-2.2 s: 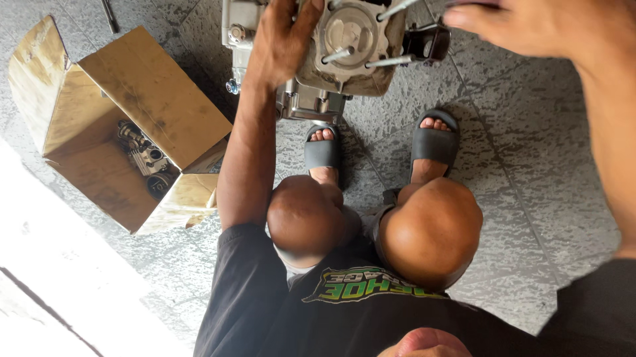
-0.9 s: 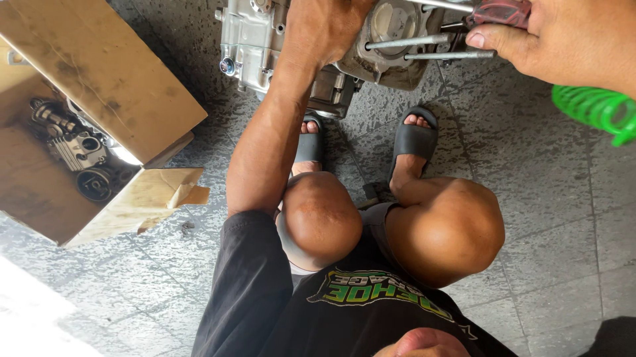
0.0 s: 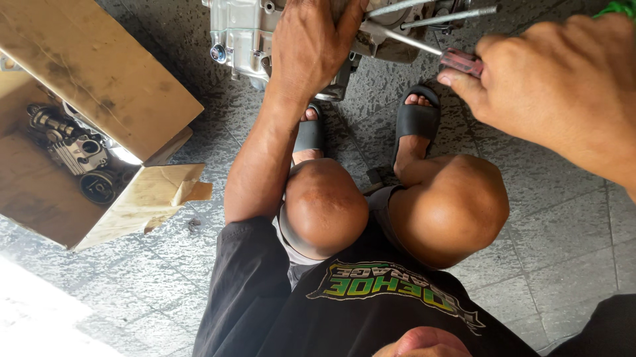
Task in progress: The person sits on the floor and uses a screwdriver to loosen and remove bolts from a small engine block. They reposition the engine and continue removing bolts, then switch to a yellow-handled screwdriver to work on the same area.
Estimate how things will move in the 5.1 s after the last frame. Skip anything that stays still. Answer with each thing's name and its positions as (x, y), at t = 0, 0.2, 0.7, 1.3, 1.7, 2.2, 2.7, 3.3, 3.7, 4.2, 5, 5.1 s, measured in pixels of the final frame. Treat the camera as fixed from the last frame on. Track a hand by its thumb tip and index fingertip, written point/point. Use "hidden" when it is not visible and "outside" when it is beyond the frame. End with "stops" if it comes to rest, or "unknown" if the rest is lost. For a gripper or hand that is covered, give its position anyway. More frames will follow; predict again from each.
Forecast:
air blow gun with dark red handle and long metal nozzle: (452, 60) (481, 66) (489, 91) (476, 89) (449, 91) (420, 86) (419, 89) (441, 94) (440, 96) (453, 46) (439, 16) (435, 13)
green coiled air hose: (616, 8) (625, 16) (608, 42) (612, 61) (588, 95) (591, 109) (593, 118) (594, 140) (596, 137) (600, 101) (600, 69) (596, 53)
left hand: (360, 1)/outside (358, 5)/(340, 1) (356, 9)/(338, 11) (346, 4)/outside (338, 3)/outside (366, 7)/outside (379, 30)/(387, 20) (418, 77)/(436, 17) (423, 59)/(431, 3) (394, 73)/(411, 43) outside outside
right hand: (451, 79)/(501, 76) (475, 86)/(524, 86) (483, 112)/(528, 122) (463, 105)/(495, 113) (437, 107)/(466, 110) (410, 101)/(442, 108) (413, 107)/(442, 115) (432, 111)/(459, 118) (434, 110)/(462, 120) (443, 63)/(464, 76) (433, 33)/(461, 42) (434, 35)/(463, 41)

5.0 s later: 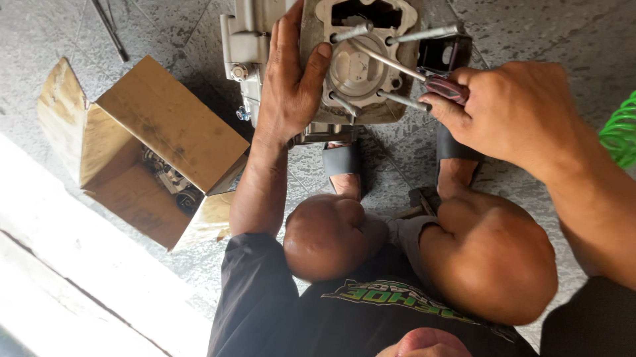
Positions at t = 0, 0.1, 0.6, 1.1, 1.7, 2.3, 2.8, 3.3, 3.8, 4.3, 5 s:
air blow gun with dark red handle and long metal nozzle: (435, 83) (432, 79) (437, 94) (449, 106) (450, 76) (527, 90) (535, 88) (622, 93) outside (520, 76) (437, 107)
green coiled air hose: (621, 134) (618, 115) hidden hidden hidden hidden outside outside outside outside (625, 14)
left hand: (323, 48)/(298, 6) (322, 47)/(300, 5) (322, 45)/(298, 3) (319, 64)/outside (323, 59)/(300, 4) (340, 67)/outside (329, 59)/outside (325, 71)/(296, 9) (330, 80)/(303, 22) (330, 78)/(308, 27) (317, 76)/(303, 20)
right hand: (429, 102)/(464, 102) (430, 102)/(467, 99) (441, 112)/(464, 101) (451, 124)/(451, 92) (441, 101)/(464, 85) (516, 115)/(553, 103) (526, 112)/(582, 102) (599, 132)/(628, 115) (615, 104)/outside (512, 112)/(538, 89) (434, 125)/(462, 100)

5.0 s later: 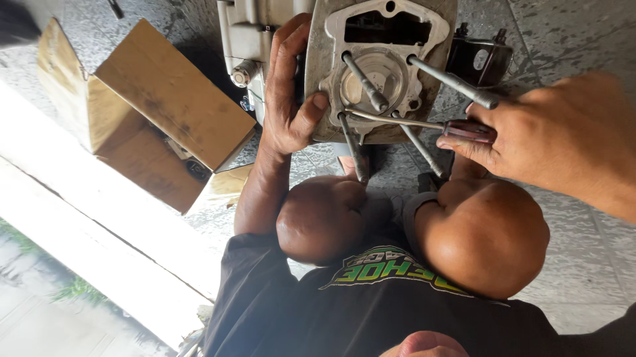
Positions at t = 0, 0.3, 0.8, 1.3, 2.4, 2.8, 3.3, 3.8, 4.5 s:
air blow gun with dark red handle and long metal nozzle: (455, 129) (444, 117) (461, 111) (502, 144) (594, 36) (513, 72) (577, 43) outside (595, 141)
left hand: (325, 102)/(311, 32) (323, 100)/(309, 27) (323, 97)/(308, 26) (324, 101)/(312, 31) outside outside outside outside (358, 99)/(321, 43)
right hand: (448, 150)/(483, 122) (442, 136)/(490, 125) (448, 130)/(500, 128) (490, 164)/(532, 168) (553, 68)/(573, 68) (536, 90)/(601, 71) (556, 79)/(582, 65) outside (556, 161)/(580, 150)

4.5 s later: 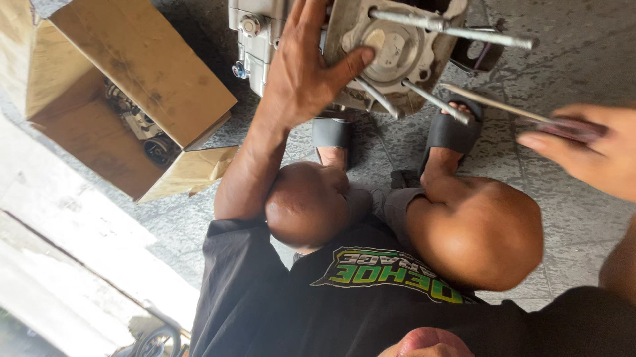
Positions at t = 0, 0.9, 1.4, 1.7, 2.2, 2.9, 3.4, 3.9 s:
air blow gun with dark red handle and long metal nozzle: (556, 125) (539, 122) (566, 270) (567, 238) (520, 126) (402, 158) (331, 135) hidden
green coiled air hose: hidden outside outside outside outside (577, 208) (464, 231) (428, 201)
left hand: (369, 52)/outside (310, 32)/(321, 34) (329, 62)/(328, 55) (325, 85)/(320, 85) (269, 128)/(269, 120) (292, 115)/(296, 121) (258, 131)/(267, 129) (240, 143)/(251, 142)
right hand: (524, 143)/(542, 134) (519, 150)/(540, 131) (555, 286)/(545, 263) (544, 246)/(545, 231) (489, 142)/(525, 128) (396, 172)/(424, 159) (348, 157)/(373, 157) (337, 90)/(368, 78)

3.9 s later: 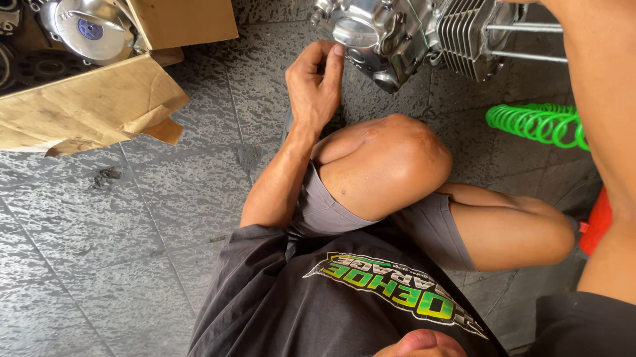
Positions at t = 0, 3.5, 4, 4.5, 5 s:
air blow gun with dark red handle and long metal nozzle: hidden (453, 103) (480, 99) (468, 89) (456, 90)
green coiled air hose: (542, 124) (562, 88) (579, 98) (579, 106) (559, 99)
left hand: (337, 46)/(336, 55) (322, 19)/(320, 29) unknown
right hand: (495, 23)/(519, 23) (450, 111)/(469, 112) (470, 114)/(487, 108) (462, 107)/(476, 104) (450, 103)/(464, 105)

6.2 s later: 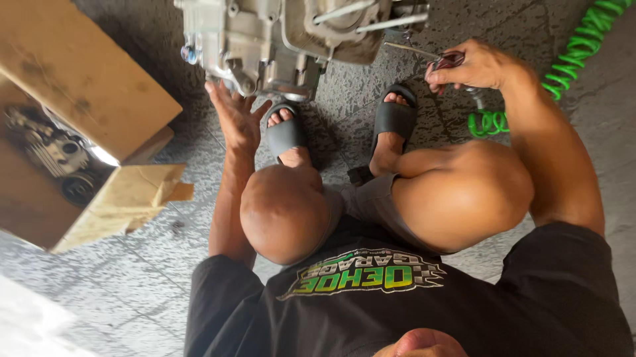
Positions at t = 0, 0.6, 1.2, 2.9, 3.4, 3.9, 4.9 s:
air blow gun with dark red handle and long metal nozzle: (445, 60) (507, 42) outside hidden hidden hidden (366, 128)
silver engine block with four studs: (288, 38) (286, 16) outside outside stops
green coiled air hose: (574, 55) (599, 93) (534, 17) hidden hidden hidden (462, 73)
left hand: (204, 91)/(223, 76) (191, 79)/(213, 52) (175, 57)/(200, 35) (314, 223)/(305, 203) (449, 93)/(444, 50) (413, 115)/(414, 67) (245, 100)/(223, 94)
right hand: (436, 76)/(434, 75) (483, 58)/(496, 56) outside unknown

